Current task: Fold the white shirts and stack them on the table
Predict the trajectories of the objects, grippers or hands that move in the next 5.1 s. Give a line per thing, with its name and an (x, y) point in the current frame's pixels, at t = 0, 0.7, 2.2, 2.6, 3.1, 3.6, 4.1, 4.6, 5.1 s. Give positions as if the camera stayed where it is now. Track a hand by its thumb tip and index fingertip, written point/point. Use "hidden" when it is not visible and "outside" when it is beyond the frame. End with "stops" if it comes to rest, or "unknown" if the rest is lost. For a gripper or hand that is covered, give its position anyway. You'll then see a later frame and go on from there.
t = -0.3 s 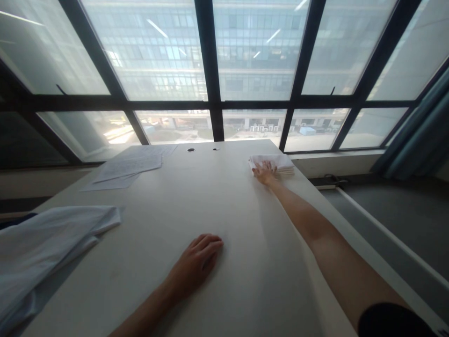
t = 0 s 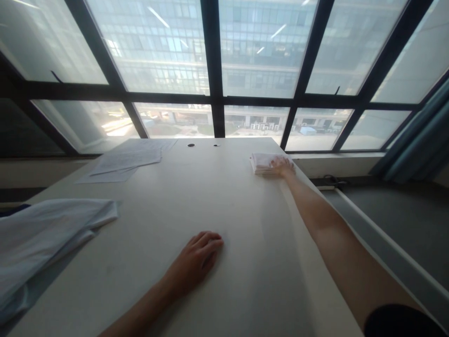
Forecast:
loose white shirt: (46, 242) (46, 242) (46, 242) (46, 242) (46, 242) outside outside (138, 296) (177, 262)
left hand: (214, 251)/(224, 247) (212, 246)/(219, 229) (215, 251)/(220, 233) (215, 251)/(219, 232) (213, 252)/(219, 236) (83, 259)/(79, 233) outside/(10, 261) (215, 252)/(218, 227) (230, 256)/(240, 239)
right hand: (273, 160)/(278, 156) (230, 194)/(233, 186) (235, 208)/(237, 197) (240, 211)/(243, 200) (242, 216)/(244, 206) (242, 216)/(243, 210) (241, 215)/(243, 214) (241, 215)/(241, 211) (238, 215)/(231, 202)

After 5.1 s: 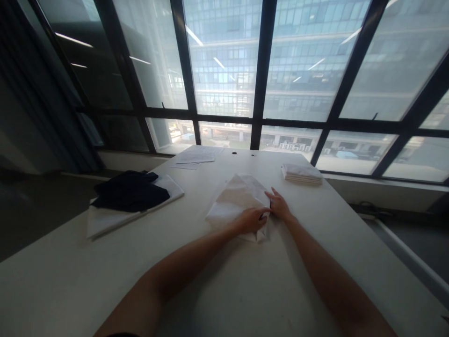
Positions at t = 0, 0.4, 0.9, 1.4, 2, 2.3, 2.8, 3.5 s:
loose white shirt: (240, 204) (243, 203) (243, 198) (236, 188) (233, 192) (235, 191) (244, 195) (252, 197)
left hand: (266, 218)/(272, 211) (267, 248)/(272, 220) (236, 213)/(243, 207) (218, 185)/(228, 193) (214, 193)/(210, 185) (222, 198)/(222, 198) (244, 216)/(249, 210) (228, 198)/(225, 185)
right hand: (270, 200)/(265, 191) (273, 199)/(267, 195) (271, 200)/(266, 194) (267, 197)/(268, 187) (260, 201)/(259, 189) (265, 198)/(261, 195) (261, 202)/(260, 199) (274, 192)/(272, 187)

